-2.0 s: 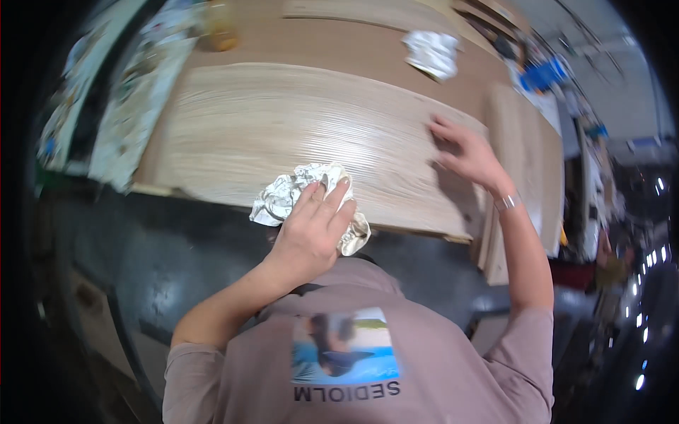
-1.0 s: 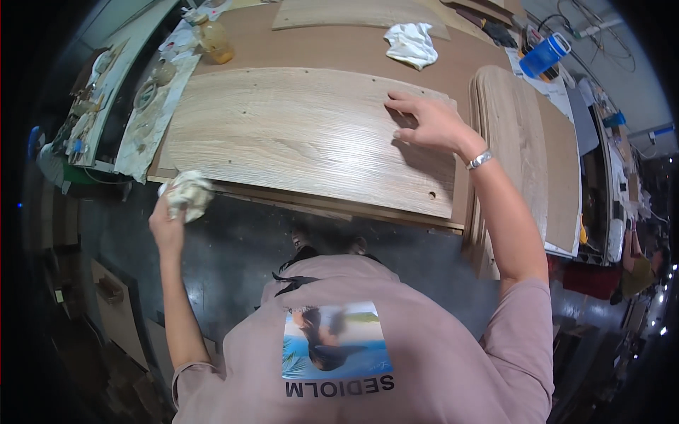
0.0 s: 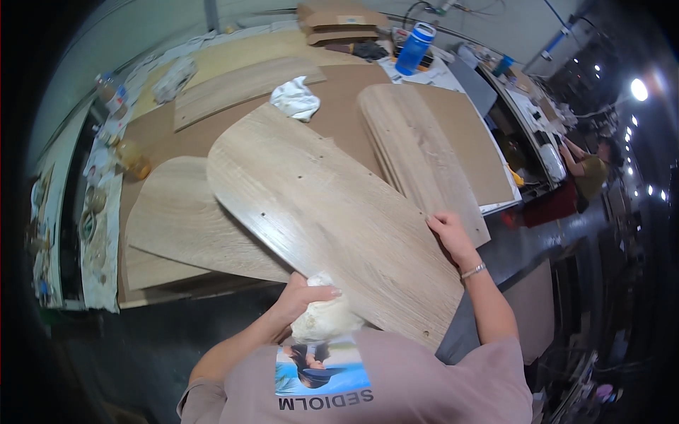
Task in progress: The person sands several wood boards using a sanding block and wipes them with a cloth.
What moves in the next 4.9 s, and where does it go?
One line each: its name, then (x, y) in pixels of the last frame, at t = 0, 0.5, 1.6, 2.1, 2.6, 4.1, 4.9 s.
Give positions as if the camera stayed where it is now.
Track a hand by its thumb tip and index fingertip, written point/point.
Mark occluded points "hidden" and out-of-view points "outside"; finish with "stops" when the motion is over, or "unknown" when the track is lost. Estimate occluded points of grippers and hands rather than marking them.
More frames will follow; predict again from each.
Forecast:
stained white cloth: (325, 315) (359, 290) (231, 278) (135, 311) (122, 292) (108, 304) (112, 286)
wood board with rounded corner: (334, 223) (432, 172) (393, 154) stops
wood board with rounded corner: (191, 219) (191, 219) (208, 228) (229, 222) (167, 238) stops
wood board with rounded corner: (159, 272) (159, 272) (213, 241) (219, 239) (129, 279) hidden hidden
grey sanding block: hidden hidden (98, 278) (98, 278) (98, 261) (107, 240) (88, 238)
left hand: (337, 288)/(334, 262) (373, 258)/(375, 256) (213, 252)/(204, 248) (115, 293)/(115, 296) (107, 271)/(109, 273) (95, 302)/(102, 287) (114, 288)/(104, 280)
right hand: (428, 218)/(434, 231) (490, 199)/(485, 206) (337, 183)/(344, 161) (334, 168)/(342, 143) (128, 257)/(127, 245) (108, 236)/(116, 242) (88, 231)/(97, 238)

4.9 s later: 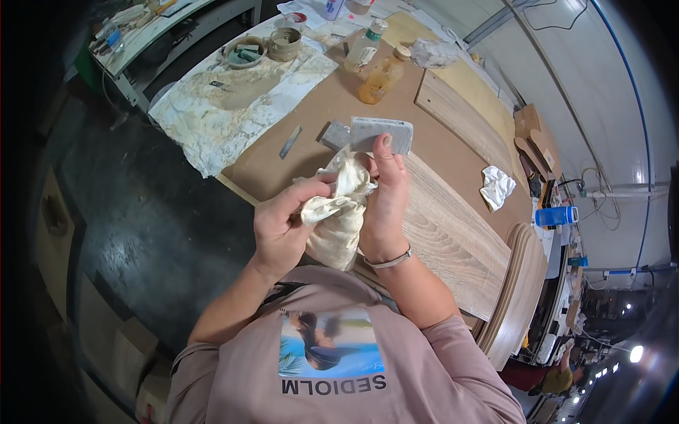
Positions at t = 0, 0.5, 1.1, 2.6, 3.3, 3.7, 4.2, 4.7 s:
stained white cloth: (338, 212) (321, 211) (284, 277) (292, 270) (286, 270) (287, 264) (287, 250) (358, 193)
grey sanding block: (381, 136) (352, 137) (330, 185) (330, 167) (357, 128) (385, 125) (419, 142) (438, 155)
left hand: (323, 208)/(330, 190) (326, 189)/(312, 170) (312, 278)/(329, 238) (320, 272)/(337, 223) (318, 275)/(338, 221) (316, 277)/(338, 223) (309, 276)/(334, 221) (375, 227)/(406, 210)
right hand: (390, 131)/(370, 141) (355, 131)/(340, 133) (326, 200)/(327, 182) (325, 192)/(324, 178) (362, 134)/(373, 136) (384, 134)/(396, 140) (413, 149)/(420, 158) (433, 164)/(438, 171)

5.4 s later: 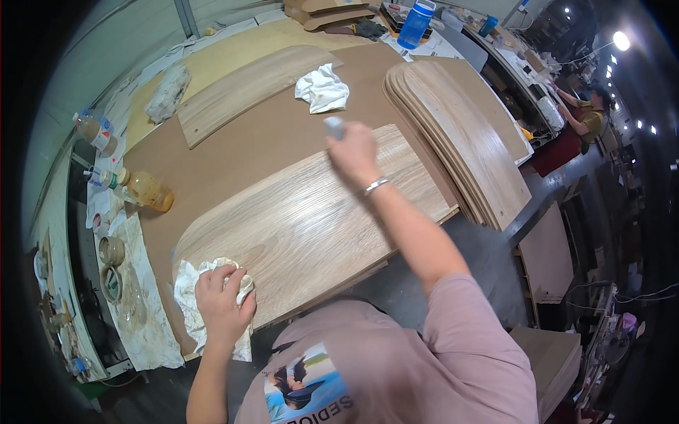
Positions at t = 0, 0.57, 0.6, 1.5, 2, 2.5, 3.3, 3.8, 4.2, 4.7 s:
stained white cloth: (210, 302) (226, 294) (232, 289) (286, 250) (285, 249) (288, 251) (200, 278) (197, 269) (214, 299) (259, 283)
grey sanding block: (335, 128) (400, 116) (400, 118) (401, 114) (455, 199) (431, 235) (333, 287) (209, 375) (350, 353) (397, 168)
left hand: (251, 296)/(243, 274) (252, 287)/(248, 265) (261, 281)/(258, 258) (321, 245)/(320, 218) (316, 243)/(318, 216) (315, 240)/(317, 215) (215, 253)/(218, 235) (226, 246)/(228, 230) (253, 328)/(257, 294) (293, 310)/(307, 274)
right hand: (329, 140)/(339, 137) (398, 113)/(399, 117) (398, 113)/(398, 116) (400, 123)/(395, 114) (453, 209)/(447, 198) (424, 236)/(431, 223) (325, 291)/(332, 278) (221, 378)/(207, 365) (336, 351)/(348, 343) (391, 175)/(394, 170)

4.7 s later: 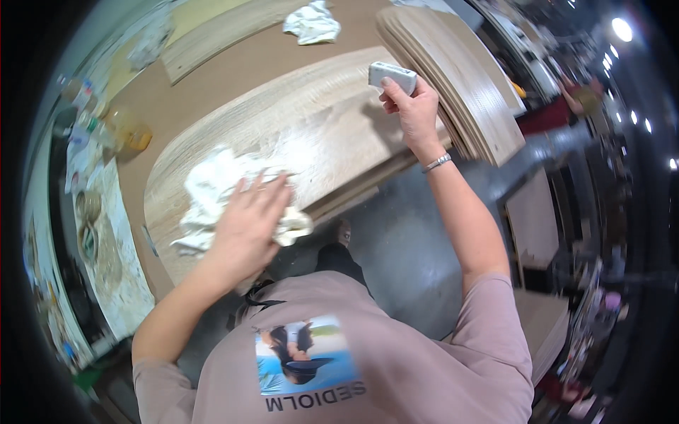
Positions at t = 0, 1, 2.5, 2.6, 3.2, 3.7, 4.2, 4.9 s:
stained white cloth: (236, 201) (184, 171) (271, 96) (215, 117) (350, 80) (328, 117) (378, 67) (429, 116)
grey sanding block: (392, 77) (379, 88) (373, 123) (373, 121) (361, 111) (193, 130) (206, 124) (198, 127)
left hand: (275, 235)/(291, 186) (204, 152)/(193, 131) (288, 82)/(291, 68) (226, 101)/(227, 89) (344, 126)/(357, 82) (191, 132)/(186, 126) (202, 128)/(199, 122) (192, 132)/(191, 126)
right hand: (386, 82)/(388, 81) (371, 94)/(370, 85) (372, 130)/(370, 112) (371, 129)/(369, 111) (350, 120)/(348, 98) (310, 125)/(303, 94) (395, 56)/(397, 50) (412, 136)/(420, 114)

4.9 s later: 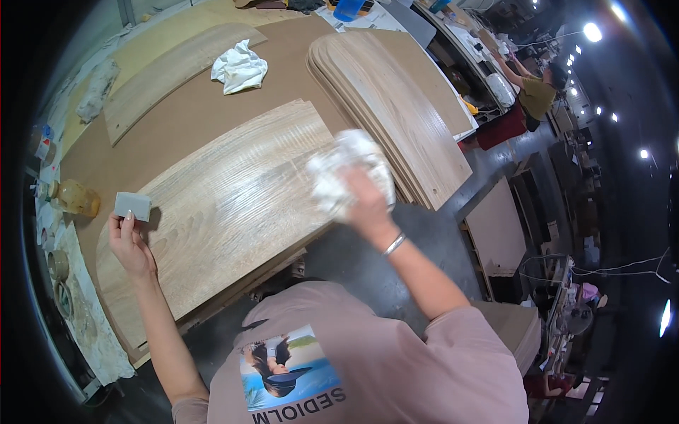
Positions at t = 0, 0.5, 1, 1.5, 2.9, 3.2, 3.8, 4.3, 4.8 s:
stained white cloth: (350, 175) (341, 144) (317, 94) (216, 234) (145, 362) (148, 370) (164, 362) (167, 374) (168, 388)
wood board with rounded corner: (231, 212) (231, 212) (231, 212) (231, 212) (221, 218) (190, 191) (207, 212) (195, 227) (219, 219)
grey sanding block: (133, 207) (137, 203) (143, 202) (124, 209) (100, 316) (100, 316) (100, 316) (100, 316) (105, 304)
left hand: (127, 214)/(127, 207) (134, 211)/(133, 205) (138, 211)/(136, 205) (121, 219)/(118, 212) (119, 364)/(116, 361) (125, 375)/(122, 370) (140, 373)/(135, 369) (145, 381)/(141, 378) (150, 383)/(145, 380)
right hand: (333, 199)/(339, 173) (343, 142)/(344, 134) (327, 105)/(323, 94) (233, 274)/(200, 249) (251, 263)/(226, 259) (214, 195)/(196, 194) (169, 182)/(169, 160) (144, 218)/(129, 198) (109, 297)/(104, 293)

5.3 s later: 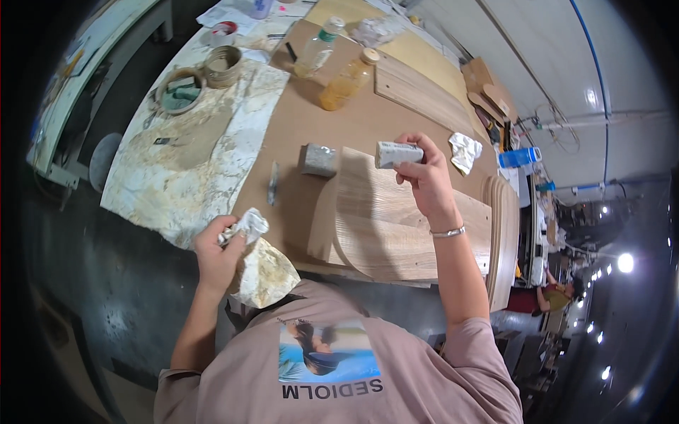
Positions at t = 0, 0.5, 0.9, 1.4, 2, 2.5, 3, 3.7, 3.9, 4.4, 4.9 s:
stained white cloth: (261, 268) (334, 268) (336, 264) (338, 263) (338, 256) (406, 252) (314, 256) (431, 220) (431, 219) (427, 221) (425, 218)
grey sanding block: (399, 155) (373, 146) (391, 147) (447, 175) (478, 196) (489, 199) (502, 209) (499, 209) (494, 220) (493, 232) (489, 282)
left hand: (243, 237)/(242, 225) (352, 246)/(354, 234) (350, 248)/(353, 234) (346, 248)/(355, 234) (335, 238)/(346, 224) (407, 234)/(417, 215) (321, 145)/(302, 120) (436, 225)/(448, 191) (435, 225)/(447, 191) (433, 220)/(446, 189) (433, 214)/(448, 187)
right hand: (395, 164)/(397, 138) (362, 148)/(370, 143) (375, 152)/(385, 151) (431, 175)/(438, 175) (468, 197)/(473, 198) (481, 200)/(484, 200) (498, 205)/(495, 206) (493, 209)/(493, 206) (489, 222)/(488, 218) (487, 234)/(487, 229) (483, 283)/(488, 278)

